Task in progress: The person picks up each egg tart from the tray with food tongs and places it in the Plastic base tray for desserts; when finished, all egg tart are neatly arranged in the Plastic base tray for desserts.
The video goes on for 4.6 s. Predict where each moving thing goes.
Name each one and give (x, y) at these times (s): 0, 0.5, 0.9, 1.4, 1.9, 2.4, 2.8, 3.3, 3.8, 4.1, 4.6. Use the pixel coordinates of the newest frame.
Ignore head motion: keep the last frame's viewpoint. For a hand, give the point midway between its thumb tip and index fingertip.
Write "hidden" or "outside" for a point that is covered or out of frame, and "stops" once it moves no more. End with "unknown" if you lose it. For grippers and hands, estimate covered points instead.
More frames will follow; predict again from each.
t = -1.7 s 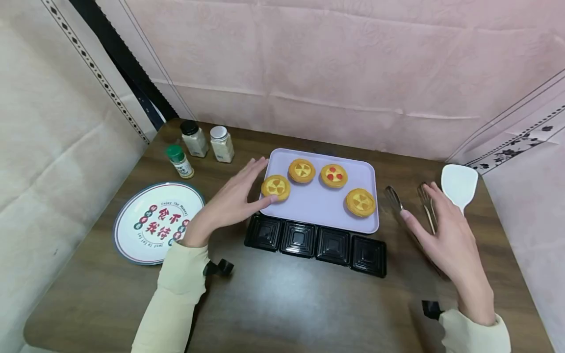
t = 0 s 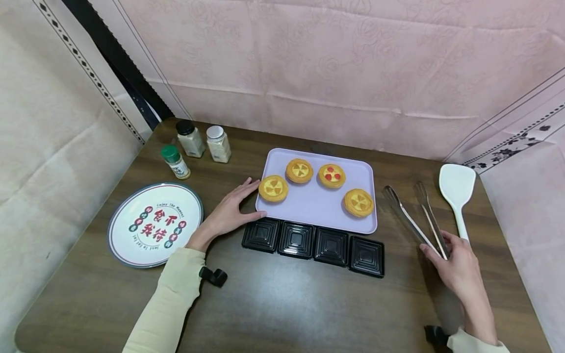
metal food tongs: (423, 223) (419, 225) (406, 229) (400, 229) (393, 227) (319, 243) (307, 244) (306, 243) (306, 242) (328, 214) (368, 193)
egg tart with yellow topping: (358, 203) (358, 203) (358, 203) (358, 203) (351, 200) (273, 228) (263, 230) stops
right hand: (431, 239) (430, 242) (415, 243) (410, 242) (405, 242) (336, 250) (322, 251) (321, 250) (323, 247) (346, 225) (376, 201)

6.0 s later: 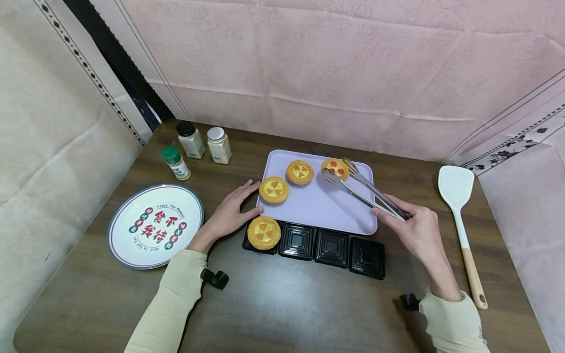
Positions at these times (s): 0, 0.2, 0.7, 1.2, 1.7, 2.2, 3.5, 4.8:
metal food tongs: (369, 194) (371, 195) (352, 243) (346, 248) (346, 249) (354, 207) (331, 189) (332, 182)
egg tart with red topping: (335, 172) (333, 172) (302, 227) (298, 236) stops
right hand: (378, 204) (380, 208) (367, 249) (361, 256) (362, 255) (363, 215) (340, 199) (341, 191)

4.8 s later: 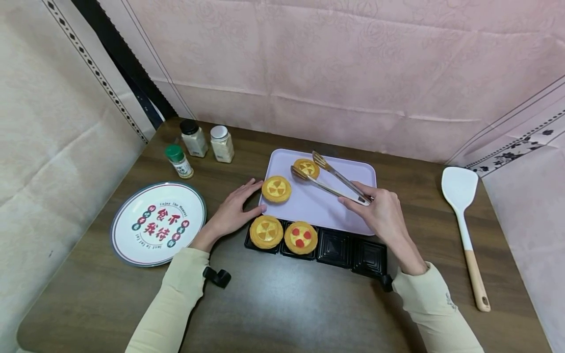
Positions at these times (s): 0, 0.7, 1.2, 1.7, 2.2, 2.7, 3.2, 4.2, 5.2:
metal food tongs: (335, 182) (334, 183) (362, 197) (400, 252) (390, 259) (389, 258) (363, 213) (313, 200) (315, 200)
egg tart with yellow topping: (305, 171) (305, 171) (318, 178) (343, 235) (336, 243) stops
right hand: (344, 191) (343, 192) (373, 209) (417, 261) (407, 265) (408, 264) (374, 222) (323, 206) (325, 206)

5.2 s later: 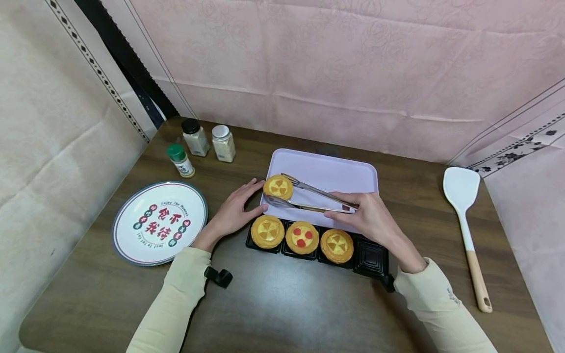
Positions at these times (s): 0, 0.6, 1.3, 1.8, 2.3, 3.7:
metal food tongs: (317, 200) (384, 209) (446, 273) (435, 278) (432, 275) hidden
egg tart with yellow topping: (278, 188) (331, 188) (384, 244) (375, 252) stops
right hand: (326, 206) (396, 220) (467, 286) (455, 291) (452, 286) unknown

